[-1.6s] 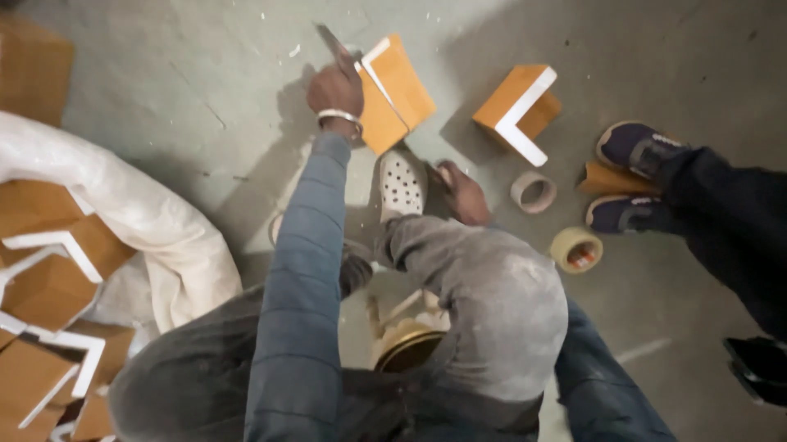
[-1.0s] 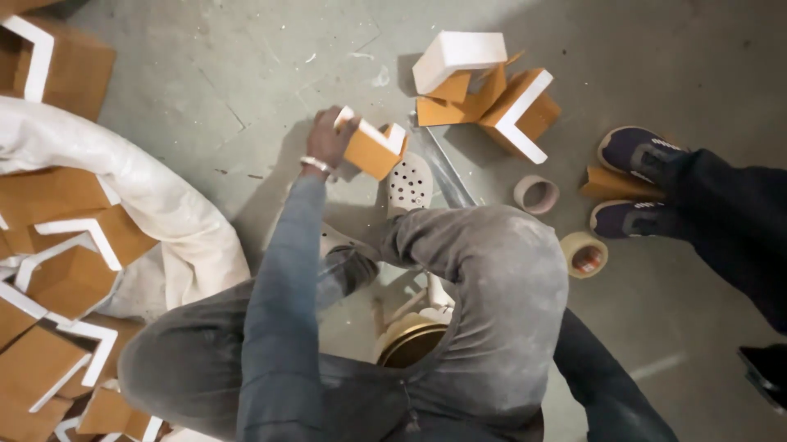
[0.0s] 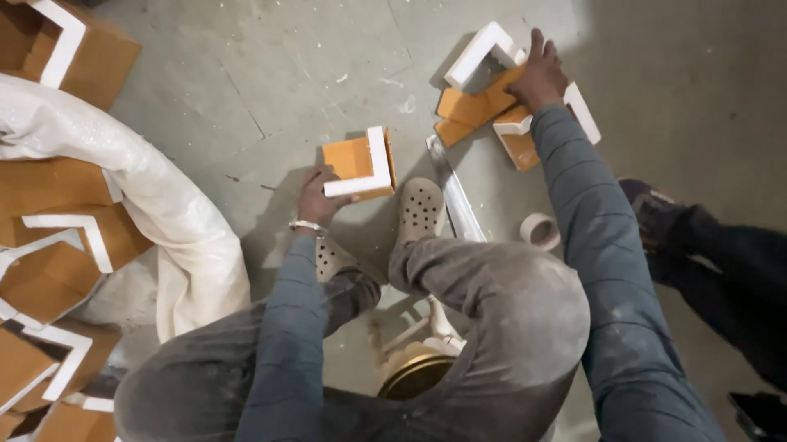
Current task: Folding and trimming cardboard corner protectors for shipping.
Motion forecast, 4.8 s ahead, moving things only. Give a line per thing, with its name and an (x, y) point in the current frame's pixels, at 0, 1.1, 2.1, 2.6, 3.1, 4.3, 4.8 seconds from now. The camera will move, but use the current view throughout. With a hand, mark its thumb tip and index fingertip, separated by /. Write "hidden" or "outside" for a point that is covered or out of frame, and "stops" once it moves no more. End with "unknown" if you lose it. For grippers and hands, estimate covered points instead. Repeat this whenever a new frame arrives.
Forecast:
short trimmed cardboard and foam corner protector: (359, 165) (314, 156) (346, 146) (390, 126) (374, 130) (383, 139) (379, 128)
large cardboard and foam corner protector: (541, 129) (541, 129) (512, 141) (452, 157) (410, 174) (372, 134) (378, 140)
left hand: (356, 198)/(338, 179) (335, 188)/(317, 176) (389, 173)/(355, 144) (381, 159)/(395, 147) (421, 194)/(371, 158) (398, 157)/(384, 142) (380, 154)/(367, 128)
right hand: (507, 90)/(538, 30) (453, 27)/outside (545, 146)/(559, 135) (480, 179)/(490, 171) (433, 209)/(466, 138) (394, 155)/(407, 81) (418, 175)/(431, 95)

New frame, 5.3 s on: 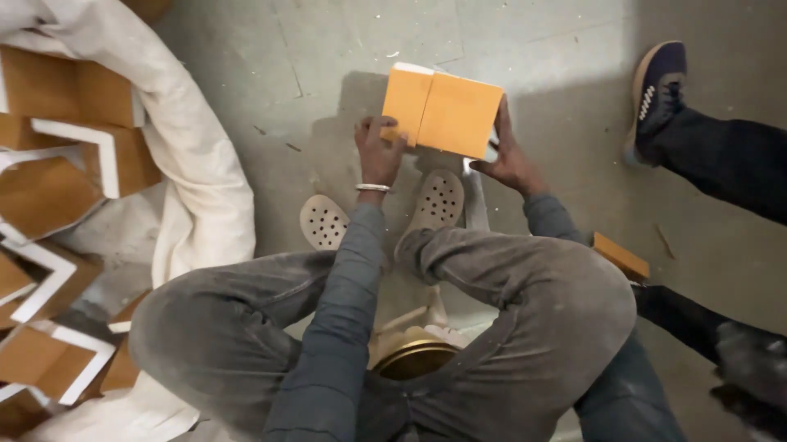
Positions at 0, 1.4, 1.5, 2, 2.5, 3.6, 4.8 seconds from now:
short trimmed cardboard and foam corner protector: (406, 106) (424, 110) (417, 106) (432, 114) (436, 112) (413, 111) (411, 81)
large cardboard and foam corner protector: (460, 117) (489, 136) (494, 140) (495, 145) (497, 147) (443, 175) (442, 137)
clear tape roll with white core: hidden (585, 235) (585, 235) (596, 228) (597, 211) (430, 126) (428, 114)
left hand: (405, 139)/(395, 122) (426, 132)/(371, 84) (416, 132)/(358, 87) (417, 132)/(350, 87) (420, 133)/(351, 88) (418, 156)/(376, 86) (397, 85)/(393, 86)
right hand: (467, 165)/(506, 95) (442, 150)/(475, 113) (450, 157)/(481, 117) (572, 247)/(590, 226) (576, 233)/(579, 220) (431, 122)/(439, 124) (418, 129)/(424, 121)

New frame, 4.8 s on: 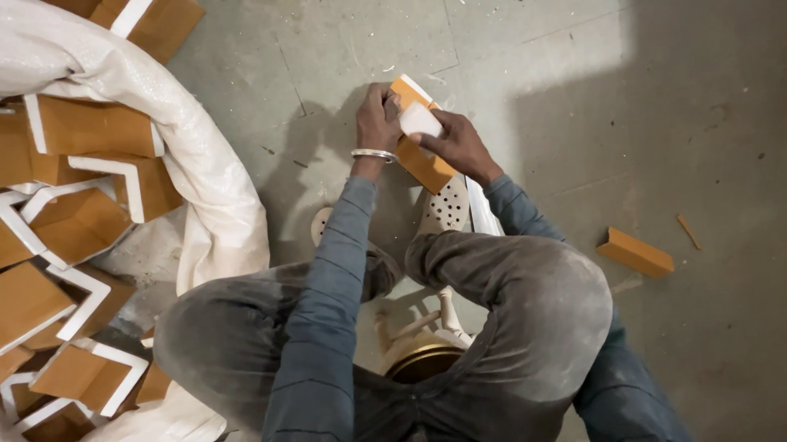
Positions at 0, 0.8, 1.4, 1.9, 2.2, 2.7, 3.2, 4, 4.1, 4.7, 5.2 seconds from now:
short trimmed cardboard and foam corner protector: (407, 95) (407, 95) (393, 85) (401, 90) (403, 89) (407, 87) (396, 93) hidden hidden hidden hidden
large cardboard and foam corner protector: (427, 162) (427, 162) (426, 125) (434, 130) (435, 128) (436, 132) (433, 136) (382, 124) (376, 114) (381, 98) (367, 101)
clear tape roll with white core: (421, 122) (460, 167) (462, 165) (464, 166) (468, 164) (464, 159) (480, 161) (364, 101) (372, 110) (418, 129) (415, 115)
left hand: (395, 96)/(392, 97) (352, 65)/(351, 72) (369, 68)/(363, 75) (414, 147)/(366, 68) (409, 146)/(367, 62) (416, 121)/(374, 63) (402, 91)/(378, 104) (400, 151)/(329, 91) (395, 147)/(326, 89) (401, 146)/(371, 92) (424, 155)/(409, 105)
right hand: (414, 136)/(422, 128) (451, 171)/(456, 172) (454, 169)/(460, 172) (458, 165)/(463, 173) (462, 164)/(467, 171) (455, 159)/(456, 156) (468, 162)/(474, 167) (348, 75)/(369, 88) (359, 89)/(375, 96) (409, 120)/(426, 127) (409, 126)/(414, 101)

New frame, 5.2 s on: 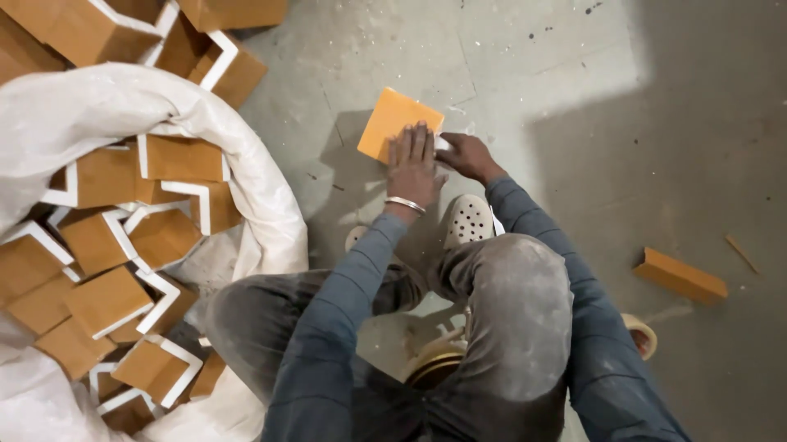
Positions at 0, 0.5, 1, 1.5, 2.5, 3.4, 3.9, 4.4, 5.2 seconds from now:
short trimmed cardboard and foam corner protector: hidden hidden hidden hidden hidden hidden (394, 160) (422, 194) (435, 197)
large cardboard and foam corner protector: (398, 126) (385, 137) (385, 137) (385, 137) (367, 115) (373, 116) (375, 115) (394, 159) (400, 167)
clear tape roll with white core: (443, 146) (469, 168) (494, 189) (517, 208) hidden (503, 203) stops
left hand: (446, 176)/(433, 131) (451, 141)/(442, 132) (450, 155)/(447, 155) (429, 143)/(429, 146) (410, 151)/(405, 151) (383, 130)/(332, 100) (383, 129)/(327, 101) (372, 135)/(364, 132) (415, 198)/(370, 135)
right hand: (436, 154)/(443, 135) (443, 159)/(444, 139) (449, 163)/(448, 161) (496, 203)/(495, 192) (402, 126)/(383, 121) (413, 103)/(394, 107) (394, 169)/(393, 141) (423, 169)/(419, 157) (431, 171)/(429, 164)

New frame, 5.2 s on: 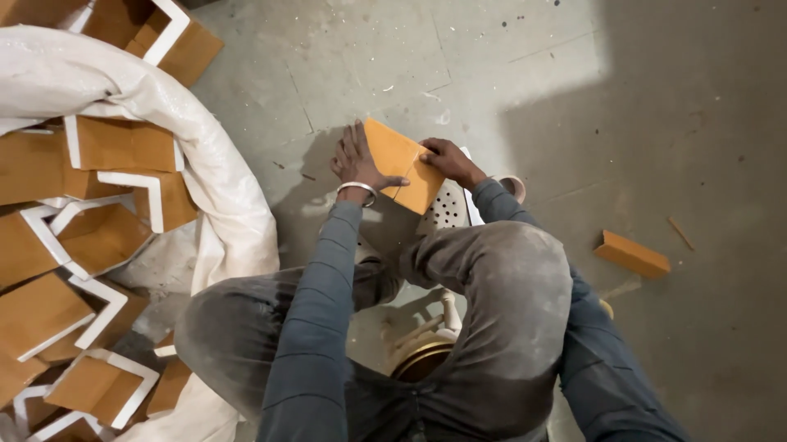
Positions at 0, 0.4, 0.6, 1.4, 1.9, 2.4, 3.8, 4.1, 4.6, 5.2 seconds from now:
large cardboard and foam corner protector: (389, 155) (384, 154) (384, 152) (367, 149) (368, 147) (368, 147) (368, 147) (381, 139) stops
clear tape roll with white core: (510, 190) (510, 190) (496, 193) (428, 170) (394, 169) (446, 186) (450, 167) stops
left hand: (406, 186)/(355, 121) (402, 183)/(349, 123) (403, 181)/(350, 120) (387, 142)/(369, 126) (379, 135)/(378, 138) (320, 115)/(319, 123) (354, 112)/(350, 115) (383, 128)/(357, 110) (409, 175)/(367, 107) (418, 163)/(375, 112)
right hand: (421, 157)/(417, 151) (443, 157)/(446, 141) (484, 201)/(495, 183) (437, 175)/(433, 165) (402, 163)/(401, 159) (439, 195)/(448, 178) (449, 182)/(457, 187) (447, 179)/(454, 183) (448, 178)/(453, 182) (442, 177)/(449, 175)

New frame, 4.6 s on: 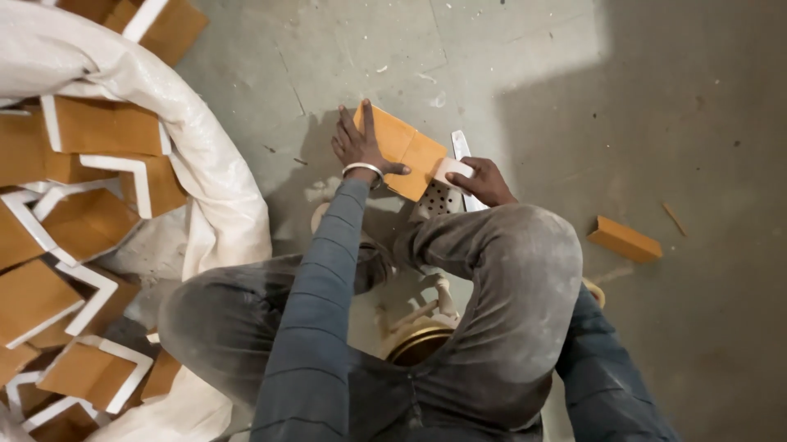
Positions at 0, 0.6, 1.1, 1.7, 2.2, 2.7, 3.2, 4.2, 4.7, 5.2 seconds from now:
short trimmed cardboard and foam corner protector: (419, 167) (423, 168) (421, 165) (429, 170) (383, 136) (385, 121) (366, 126) (350, 140) (350, 140) (334, 144)
large cardboard and foam corner protector: (384, 142) (384, 139) (382, 140) (390, 160) hidden hidden hidden hidden hidden hidden
clear tape roll with white core: (454, 173) (452, 174) (449, 169) (445, 161) (371, 117) (423, 150) (421, 148) (478, 176) (505, 189) hidden
left hand: (407, 171)/(363, 100) (417, 159)/(372, 107) (412, 156)/(368, 117) (380, 147)/(350, 130) (408, 172)/(342, 118) (405, 160)/(339, 112) (433, 158)/(403, 113) (422, 138)/(419, 140) (403, 136)/(404, 138) (405, 136)/(401, 122)
right hand: (448, 176)/(453, 179) (442, 173)/(449, 170) (441, 168)/(448, 160) (435, 156)/(437, 146) (356, 92)/(367, 109) (414, 144)/(423, 148) (417, 150)/(415, 142) (419, 148)/(419, 145) (470, 196)/(470, 182) (373, 143)/(362, 130)

